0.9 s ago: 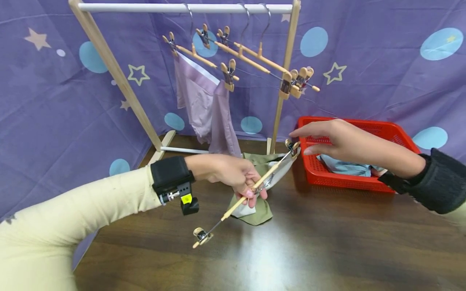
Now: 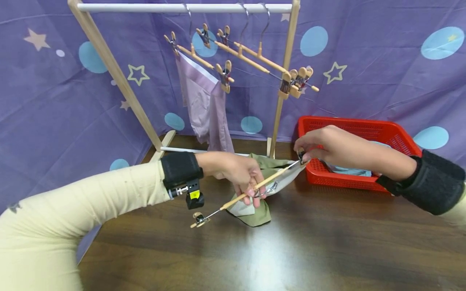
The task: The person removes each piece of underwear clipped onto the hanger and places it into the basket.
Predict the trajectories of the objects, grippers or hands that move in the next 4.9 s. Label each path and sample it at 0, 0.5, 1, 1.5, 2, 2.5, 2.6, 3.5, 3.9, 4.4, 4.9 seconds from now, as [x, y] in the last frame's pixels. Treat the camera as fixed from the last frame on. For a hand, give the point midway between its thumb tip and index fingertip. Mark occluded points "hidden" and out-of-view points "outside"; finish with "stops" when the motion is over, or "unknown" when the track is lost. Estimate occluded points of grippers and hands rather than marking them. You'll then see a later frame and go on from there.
wooden clip hanger: [251, 190] [249, 174] [245, 163] [246, 163] [247, 162] [248, 166] [248, 167] [249, 174] [244, 165] [248, 126] [248, 95]
green and white underwear: [261, 190] [262, 191] [263, 189] [264, 189] [269, 198] stops
left hand: [252, 199] [248, 183] [248, 168] [249, 166] [248, 166] [246, 171] [246, 172] [248, 181] [247, 168] [252, 122] [253, 92]
right hand: [294, 157] [299, 159] [301, 157] [301, 153] [304, 152] [300, 154] [299, 154] [297, 132] [297, 144] [289, 164] [283, 174]

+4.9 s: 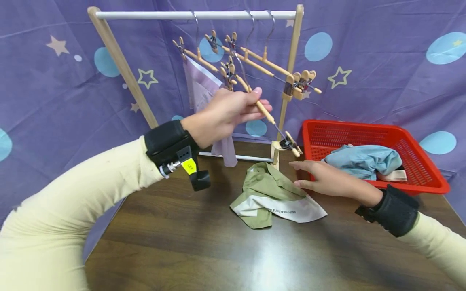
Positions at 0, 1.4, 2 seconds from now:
wooden clip hanger: [253, 96] [242, 96] [242, 81]
left hand: [258, 94] [246, 90] [245, 73]
right hand: [287, 175] [284, 191] [283, 200]

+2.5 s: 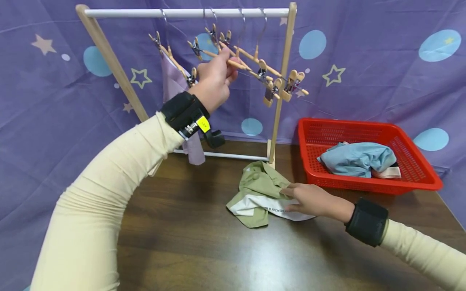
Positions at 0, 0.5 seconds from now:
wooden clip hanger: [227, 61] [218, 53]

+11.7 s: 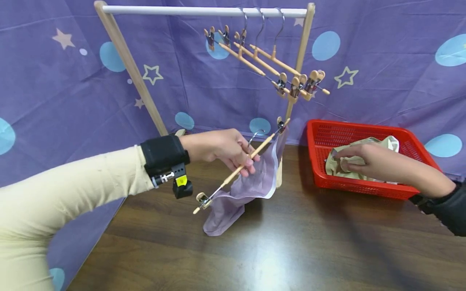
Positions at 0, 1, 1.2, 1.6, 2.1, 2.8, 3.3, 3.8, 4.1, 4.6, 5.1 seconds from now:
wooden clip hanger: [249, 158] [250, 154] [252, 154] [255, 146] [256, 150] [257, 151] [259, 152] [258, 152] [259, 156] [260, 161] [263, 169]
lilac underwear: [246, 186] [253, 189] [256, 187] [259, 184] [260, 185] [261, 186] [257, 202] [256, 203] [256, 203] [257, 205] [260, 208]
left hand: [250, 165] [254, 160] [255, 159] [254, 151] [253, 153] [256, 155] [257, 157] [257, 158] [258, 159] [259, 164] [259, 172]
right hand: [332, 165] [304, 148] [302, 150] [304, 154] [302, 157] [305, 157] [307, 155] [308, 156] [307, 155] [304, 153] [299, 150]

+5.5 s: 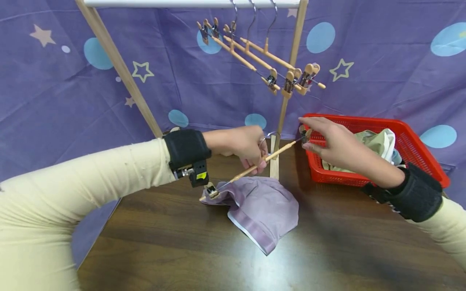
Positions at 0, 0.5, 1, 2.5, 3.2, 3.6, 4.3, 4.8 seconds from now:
wooden clip hanger: [262, 162] [257, 158] [252, 147] [250, 126] stops
lilac underwear: [258, 209] [259, 209] [260, 210] [266, 202] [266, 201] [266, 202] [266, 207] [266, 207]
left hand: [259, 167] [258, 161] [253, 150] [254, 127] stops
right hand: [296, 134] [302, 139] [301, 148] [289, 165] [293, 157] [292, 159] [296, 154] [293, 157]

